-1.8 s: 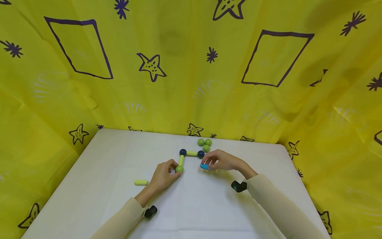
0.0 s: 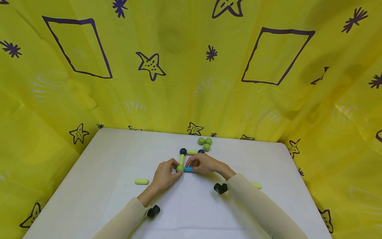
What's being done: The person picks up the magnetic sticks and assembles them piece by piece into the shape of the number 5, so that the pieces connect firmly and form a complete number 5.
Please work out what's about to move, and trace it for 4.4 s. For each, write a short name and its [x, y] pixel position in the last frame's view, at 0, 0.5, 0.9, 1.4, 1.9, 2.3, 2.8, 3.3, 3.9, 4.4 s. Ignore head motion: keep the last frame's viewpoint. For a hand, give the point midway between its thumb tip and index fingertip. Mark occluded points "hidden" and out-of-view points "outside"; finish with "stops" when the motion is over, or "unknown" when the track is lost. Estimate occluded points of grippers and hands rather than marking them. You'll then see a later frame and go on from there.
green magnetic ball: [207, 147] [207, 147] [207, 147] [207, 147] [206, 147] [206, 147] [208, 148] [210, 149] [216, 157] [214, 163]
right hand: [192, 170] [201, 163] [213, 157] [212, 148] [209, 148] [209, 149] [209, 149] [212, 150] [219, 158] [217, 164]

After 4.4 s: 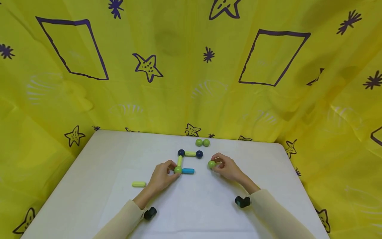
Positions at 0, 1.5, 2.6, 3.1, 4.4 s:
green magnetic ball: [212, 165] [199, 171] [200, 167] stops
right hand: [215, 165] [201, 172] [203, 167] [207, 167] [251, 186]

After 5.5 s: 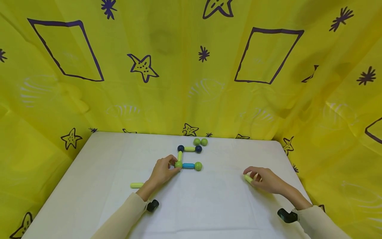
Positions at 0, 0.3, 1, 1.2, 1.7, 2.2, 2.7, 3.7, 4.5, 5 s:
light green magnetic stick: [249, 179] [250, 175] [237, 173] [231, 174] [210, 177] [199, 176] stops
right hand: [251, 180] [252, 176] [239, 175] [232, 175] [212, 177] [201, 176] [200, 174] [199, 176] [204, 175] [211, 165]

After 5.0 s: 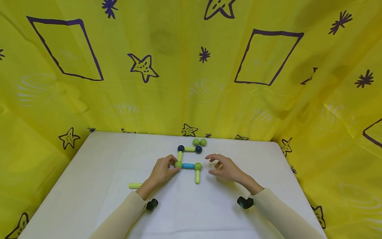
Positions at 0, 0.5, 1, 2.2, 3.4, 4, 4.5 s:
green magnetic ball: [203, 143] [203, 143] [203, 143] [204, 143] [209, 163] [203, 180] [200, 187]
right hand: [210, 166] [209, 151] [207, 144] [207, 144] [211, 165] [205, 181] [203, 188]

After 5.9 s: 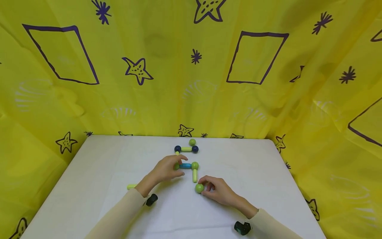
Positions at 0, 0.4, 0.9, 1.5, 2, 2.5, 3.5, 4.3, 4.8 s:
left hand: [188, 167] [195, 174] [199, 177] [200, 179] [199, 177] [199, 175] [198, 175] [171, 172] [146, 178]

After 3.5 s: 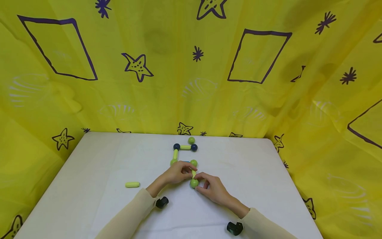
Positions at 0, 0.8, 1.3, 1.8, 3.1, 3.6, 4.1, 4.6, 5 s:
light green magnetic stick: [133, 185] [133, 185] [133, 185] [133, 185] [161, 180] [180, 180] [182, 182] stops
left hand: [197, 174] [170, 171] [145, 177] [139, 184] [166, 182] [186, 183] [189, 184] [190, 185] [188, 174]

